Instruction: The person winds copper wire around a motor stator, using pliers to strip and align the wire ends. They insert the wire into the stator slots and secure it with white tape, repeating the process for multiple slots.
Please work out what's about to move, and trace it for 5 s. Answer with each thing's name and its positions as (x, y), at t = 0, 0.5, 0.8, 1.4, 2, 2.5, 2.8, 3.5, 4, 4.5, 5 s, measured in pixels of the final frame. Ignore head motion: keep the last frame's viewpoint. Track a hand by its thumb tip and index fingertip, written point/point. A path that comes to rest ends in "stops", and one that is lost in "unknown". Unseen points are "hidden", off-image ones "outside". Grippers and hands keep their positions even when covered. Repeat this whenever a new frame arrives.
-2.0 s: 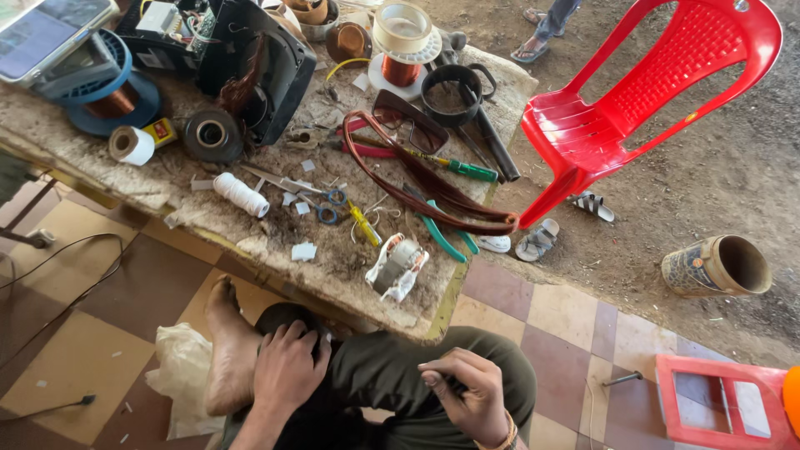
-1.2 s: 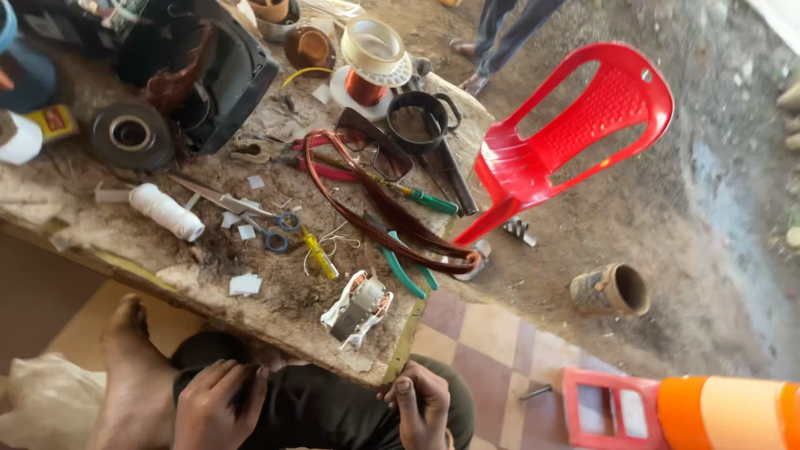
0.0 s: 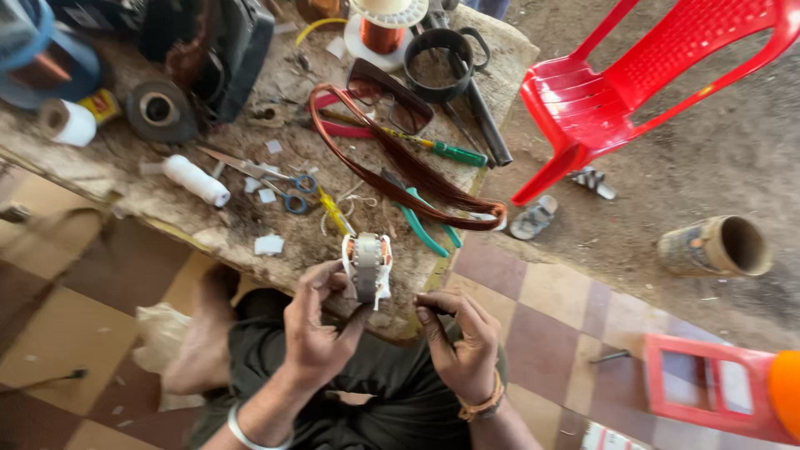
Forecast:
copper wire coil: (400, 165) (400, 165) (400, 165) (421, 168) (446, 134) (462, 146) (602, 182) (458, 204) (422, 197) (421, 203) (394, 198)
green-handled pliers: (422, 219) (422, 219) (422, 219) (422, 219) (421, 219) (493, 292) (581, 328) (621, 336) (589, 181) (501, 75) (501, 81)
left hand: (373, 305)/(340, 263) (331, 270)/(320, 245) (319, 107)/(287, 92) (385, 57)/(381, 58) (456, 2)/outside (458, 51)/(444, 4) (650, 72)/(625, 14) (414, 137)/(411, 103) (350, 153)/(351, 120) (333, 150)/(324, 120) (306, 128)/(316, 118)
right hand: (421, 308)/(423, 299) (413, 304)/(414, 292) (417, 308)/(418, 300) (436, 268)/(448, 246) (431, 257)/(443, 245) (526, 332)/(525, 319) (616, 376)/(610, 366) (654, 384)/(649, 378) (616, 212)/(621, 206) (489, 61)/(503, 57) (406, 174)/(401, 160)

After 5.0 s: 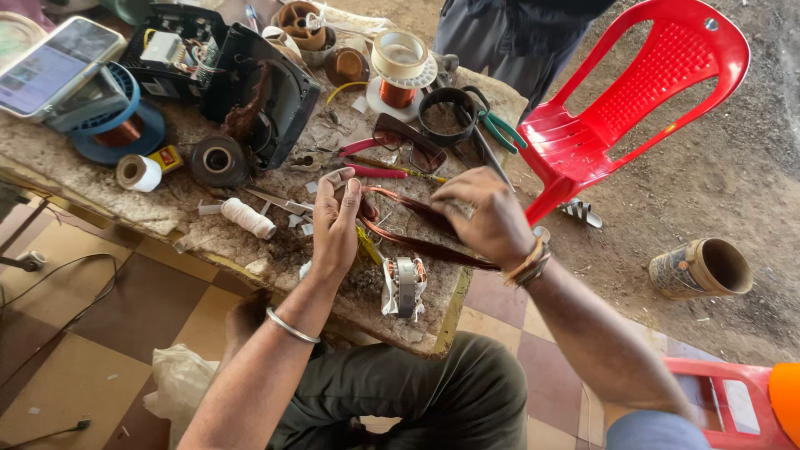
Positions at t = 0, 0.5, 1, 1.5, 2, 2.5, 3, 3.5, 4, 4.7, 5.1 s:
copper wire coil: (419, 228) (443, 230) (443, 230) (443, 230) (443, 230) (443, 230) (443, 230) (443, 230) (443, 230) (439, 231) (473, 223)
white string scraps: (409, 247) (409, 247) (409, 247) (409, 247) (409, 247) (409, 247) (392, 245) (358, 192) (352, 155) hidden hidden
left hand: (354, 172)/(359, 163) (363, 263)/(365, 250) (358, 264)/(383, 244) (339, 248)/(342, 252) (356, 250)/(332, 245) (353, 233)/(360, 230) (369, 251)/(355, 237) (340, 185)/(333, 185) (327, 158)/(320, 160) (389, 182)/(380, 183) (413, 175)/(410, 168)
right hand: (435, 205)/(432, 194) (477, 272)/(479, 261) (467, 303)/(470, 291) (458, 319)/(461, 311) (459, 325)/(461, 315) (459, 326)/(459, 316) (460, 328)/(462, 320) (466, 328)/(469, 321) (457, 328)/(458, 318) (537, 262)/(533, 252) (553, 248)/(567, 231)

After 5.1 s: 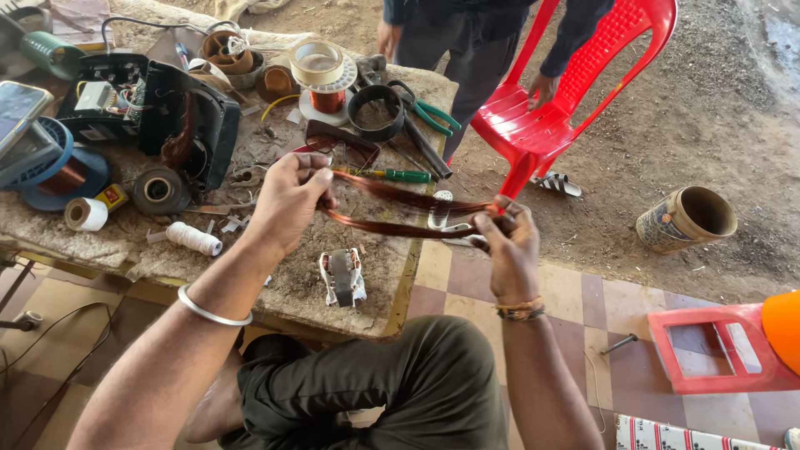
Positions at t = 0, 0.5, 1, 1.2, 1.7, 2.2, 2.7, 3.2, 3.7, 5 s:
copper wire coil: (406, 206) (391, 211) (368, 210) (365, 211) (361, 213) (366, 213) (371, 211) (375, 209) (370, 200) (509, 178)
left hand: (328, 170)/(328, 164) (313, 184)/(312, 177) (299, 188)/(291, 172) (302, 191)/(290, 173) (307, 198)/(294, 174) (309, 197)/(302, 184) (319, 204)/(303, 196) (329, 213)/(309, 195) (313, 185)/(302, 189) (457, 89)/(470, 111)
right hand: (483, 217)/(497, 199) (463, 211)/(489, 190) (344, 202)/(331, 180) (334, 204)/(317, 190) (338, 192)/(318, 177) (336, 195)/(311, 162) (336, 193)/(315, 155) (341, 189)/(323, 153) (345, 181)/(329, 141) (425, 261)/(430, 234)

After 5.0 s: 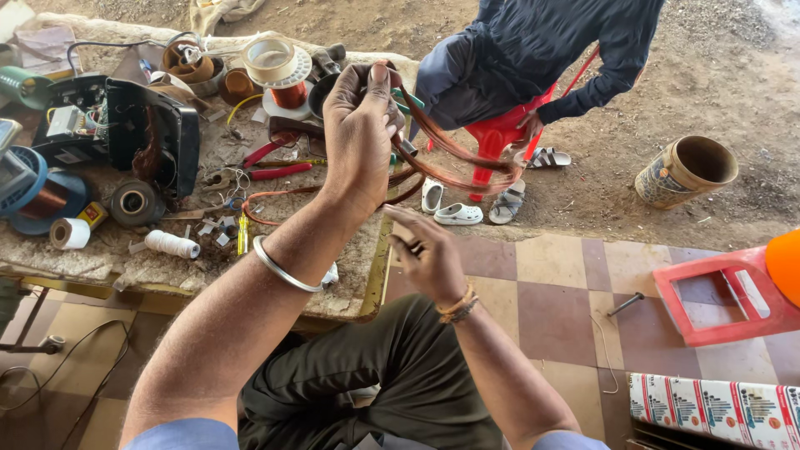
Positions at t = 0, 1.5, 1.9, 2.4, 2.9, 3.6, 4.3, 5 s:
copper wire coil: (444, 144) (360, 102) (322, 117) (332, 146) (290, 115) (414, 211) (493, 355) (433, 411)
left hand: (377, 63)/(394, 82) (243, 80)/(270, 92) (164, 118)/(196, 130) (175, 149)/(211, 162) (101, 147)/(149, 161) (297, 224)/(321, 222) (435, 388)/(410, 375) outside
right hand: (389, 238)/(389, 211) (403, 164)/(408, 130) (524, 125)/(521, 118) (393, 151)/(378, 81) (484, 131)/(496, 123) (459, 183)/(443, 170) (562, 372)/(547, 358) (533, 433)/(530, 418)

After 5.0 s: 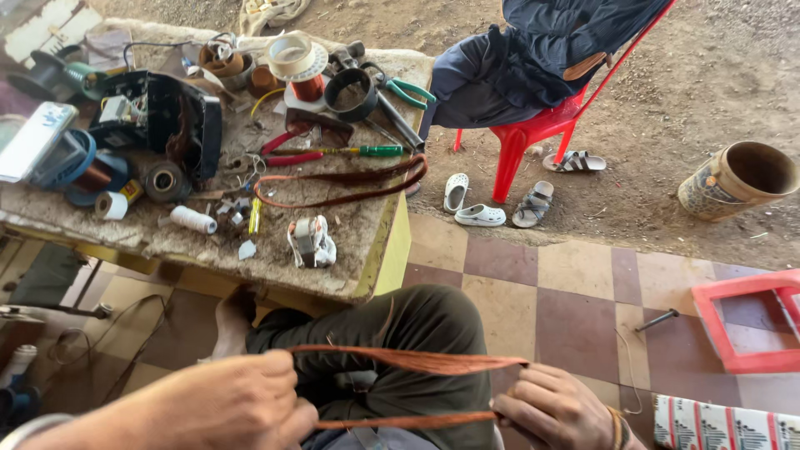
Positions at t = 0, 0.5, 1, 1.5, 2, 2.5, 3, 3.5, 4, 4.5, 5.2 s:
copper wire coil: (400, 385) (407, 283) (408, 308) (402, 343) (401, 353) (422, 321) (423, 295) (454, 260) (450, 94) (473, 179) (479, 201)
copper wire coil: (340, 185) (340, 185) (340, 185) (340, 185) (340, 185) (340, 185) (340, 185) (340, 185) (340, 185) (351, 190) (355, 194)
left hand: (284, 421)/(268, 417) (276, 307)/(257, 304) (283, 324)/(276, 313) (260, 365)/(243, 362) (324, 392)/(316, 362) (381, 367)/(378, 344) (356, 319)/(390, 294) (337, 327)/(348, 294) (252, 238)/(245, 216) (265, 187)/(247, 182) (260, 176)/(273, 183)
right hand: (503, 421)/(500, 405) (509, 312)/(510, 301) (506, 320)/(517, 316) (506, 368)/(510, 371) (461, 405)/(464, 378) (433, 372)/(423, 287) (428, 329)/(426, 291) (458, 284)/(464, 254) (439, 148)/(471, 118) (474, 214)/(499, 186) (479, 238)/(503, 206)

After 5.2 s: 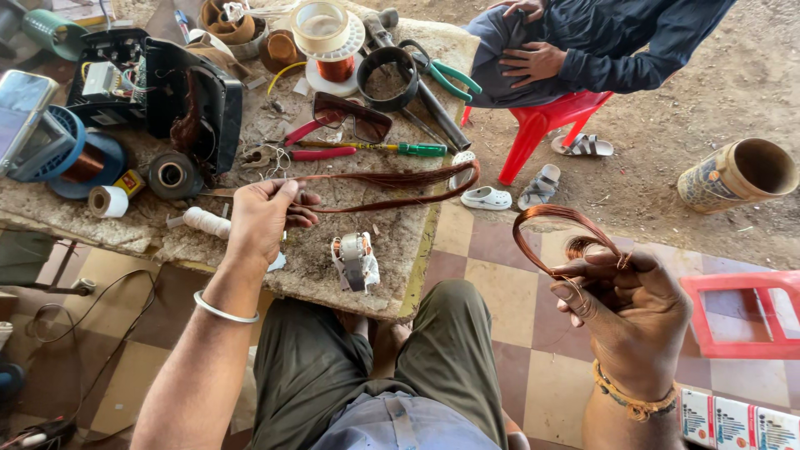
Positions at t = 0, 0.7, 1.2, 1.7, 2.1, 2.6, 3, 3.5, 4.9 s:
copper wire coil: (569, 244) (551, 255) (499, 298) (490, 303) (482, 307) (468, 321) (488, 324) (483, 320) (460, 304)
copper wire coil: (381, 189) (381, 175) (369, 173) stops
brown sunglasses: (352, 117) (352, 117) (352, 117) (356, 118) (358, 74) (493, 54) (495, 59) (522, 25) (522, 25)
left hand: (293, 180)/(306, 186) (299, 173)/(308, 181) (337, 115)/(355, 90) (329, 110)/(365, 82) (337, 92)/(344, 57) (498, 59)/(504, 40) (520, 60)/(519, 42) (503, 223)/(526, 145) outside
right hand: (568, 286)/(599, 255) (551, 300)/(576, 266) (499, 332)/(520, 305) (484, 336)/(500, 312) (476, 339)/(492, 312) (452, 354)/(464, 330) (468, 353)/(472, 333) (461, 347)/(472, 324) (463, 336)/(480, 312)

